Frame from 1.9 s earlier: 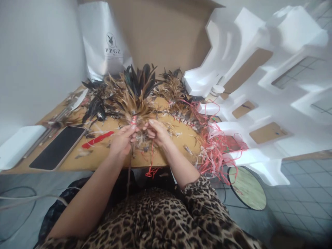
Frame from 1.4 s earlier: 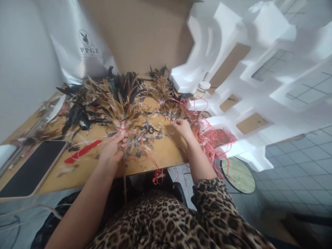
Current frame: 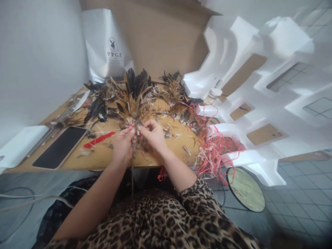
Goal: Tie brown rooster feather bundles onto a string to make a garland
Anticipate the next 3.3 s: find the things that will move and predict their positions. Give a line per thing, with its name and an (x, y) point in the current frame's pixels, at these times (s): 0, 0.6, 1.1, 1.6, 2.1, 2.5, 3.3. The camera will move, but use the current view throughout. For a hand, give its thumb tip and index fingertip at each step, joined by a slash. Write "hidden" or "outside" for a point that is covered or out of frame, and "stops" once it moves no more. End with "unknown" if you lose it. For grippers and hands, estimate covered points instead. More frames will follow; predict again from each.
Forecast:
brown and black feather bunch on a stick: (133, 108) (136, 111) (137, 111) (139, 117) (138, 122) stops
red binding string: (162, 173) (160, 175) (156, 172) (145, 160) (142, 163) (142, 165) (141, 170)
left hand: (137, 129)/(133, 130) (136, 134)/(133, 131) (135, 136)/(131, 130) (131, 143)/(130, 134) (128, 148)/(128, 139) unknown
right hand: (138, 127)/(144, 129) (131, 130)/(137, 132) (130, 131)/(136, 132) (129, 138)/(131, 136) (130, 144)/(128, 139) (131, 145)/(133, 144) (128, 146)/(128, 149)

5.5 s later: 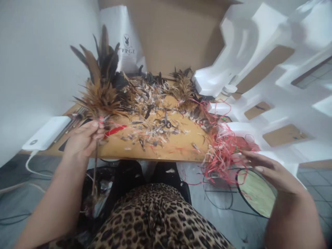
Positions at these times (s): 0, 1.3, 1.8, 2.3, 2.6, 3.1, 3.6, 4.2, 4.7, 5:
brown and black feather bunch on a stick: (103, 99) (144, 116) (147, 117) (152, 113) (153, 114) (149, 115) (150, 116) (146, 117) (141, 118) (141, 118)
red binding string: hidden (158, 173) (158, 172) (159, 168) (160, 168) (162, 168) (164, 168) (165, 168) (162, 167) (161, 168)
left hand: (103, 123)/(100, 126) (135, 139)/(135, 138) (142, 138)/(142, 132) (146, 137)/(147, 133) (151, 137)/(151, 140) (149, 136)/(149, 139) unknown

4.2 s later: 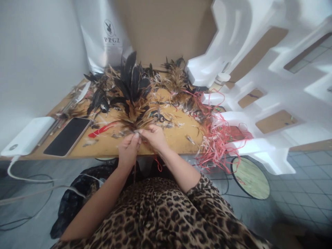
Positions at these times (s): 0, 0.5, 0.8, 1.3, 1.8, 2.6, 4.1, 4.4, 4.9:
brown and black feather bunch on a stick: (135, 112) (130, 113) (130, 113) (130, 114) (128, 110) (126, 104) (134, 102) stops
red binding string: (158, 163) (155, 163) (155, 163) (150, 162) (161, 159) (166, 139) hidden (145, 144) hidden
small brown feather bundle: hidden hidden hidden hidden hidden (180, 101) (135, 116) hidden hidden
left hand: (138, 135)/(140, 143) (135, 134)/(136, 141) (134, 134)/(135, 143) (136, 134)/(136, 141) (134, 131)/(134, 135) (133, 128)/(131, 131) (135, 131)/(132, 126) stops
right hand: (138, 129)/(140, 134) (134, 136)/(136, 135) (136, 136)/(141, 136) (139, 135)/(143, 134) (147, 132)/(148, 133) (178, 107)/(177, 108) (130, 124)/(136, 132) (134, 123)/(137, 127) (132, 124)/(136, 129)

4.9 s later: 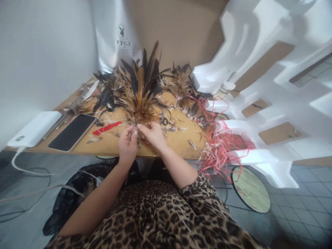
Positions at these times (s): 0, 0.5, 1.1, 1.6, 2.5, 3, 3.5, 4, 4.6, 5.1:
brown and black feather bunch on a stick: (141, 104) (140, 105) (142, 105) (142, 105) (138, 106) (141, 111) (154, 131) (142, 128) (105, 95) (128, 104)
red binding string: hidden hidden hidden hidden hidden hidden (166, 148) (167, 136) (157, 135) (134, 129)
left hand: (137, 131)/(136, 127) (134, 131)/(135, 128) (135, 131)/(136, 127) (135, 130)/(136, 127) (135, 129)/(133, 130) (129, 130)/(127, 128) (137, 137)/(139, 133) (123, 138)/(125, 134) (110, 124)/(107, 128) (129, 130)/(129, 134)
right hand: (138, 124)/(141, 129) (133, 128)/(137, 129) (134, 127)/(137, 130) (137, 127)/(138, 128) (137, 127)/(138, 127) (133, 136)/(131, 140) (131, 121)/(132, 125) (145, 114)/(147, 114) (182, 142)/(179, 140) (135, 128)/(132, 131)

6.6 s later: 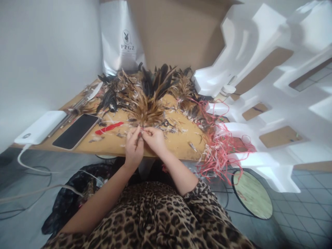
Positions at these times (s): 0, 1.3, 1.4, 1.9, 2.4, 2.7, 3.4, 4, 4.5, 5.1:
brown and black feather bunch on a stick: (147, 109) (150, 108) (151, 109) (149, 108) (144, 105) (141, 104) (145, 99) (147, 100) (145, 98) (149, 99)
red binding string: (164, 168) (164, 166) (164, 164) (167, 155) (173, 142) (173, 142) (173, 142) (173, 142) (166, 132) (170, 134)
small brown feather bundle: hidden hidden hidden hidden (189, 106) (189, 104) (166, 103) (154, 107) (150, 105) hidden
left hand: (142, 136)/(142, 126) (148, 131)/(146, 128) (149, 131)/(146, 128) (149, 129)/(149, 130) (142, 127)/(144, 124) (140, 126)/(142, 123) (147, 119)/(147, 117) (151, 118)/(150, 119) (148, 118)/(148, 117) (152, 117)/(151, 118)
right hand: (142, 131)/(141, 133) (147, 129)/(148, 132) stops

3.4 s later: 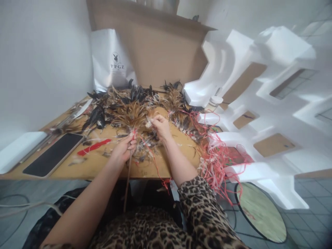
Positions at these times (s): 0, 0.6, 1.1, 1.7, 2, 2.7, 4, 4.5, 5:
brown and black feather bunch on a stick: (132, 115) (134, 116) (132, 114) (136, 114) (136, 115) (135, 115) (132, 138) (93, 96) (114, 104)
red binding string: (156, 165) (156, 165) (149, 152) (153, 154) (153, 155) (145, 163) (158, 137) (141, 136) (144, 145)
small brown feather bundle: (150, 119) (138, 124) (133, 123) hidden hidden hidden hidden hidden hidden
left hand: (135, 135)/(135, 133) (139, 134)/(138, 134) (135, 134)/(136, 133) (139, 133)/(139, 134) (141, 135)/(141, 134) (132, 134)/(136, 135) (107, 149)/(109, 144) (97, 124)/(91, 124) (115, 128)/(112, 128)
right hand: (150, 120)/(154, 122) (137, 132)/(140, 133) (136, 130)/(140, 133) (137, 131)/(139, 132) (136, 130)/(141, 133) (132, 135)/(133, 139) (149, 120)/(151, 121) (179, 151)/(177, 155) (174, 139)/(172, 136)

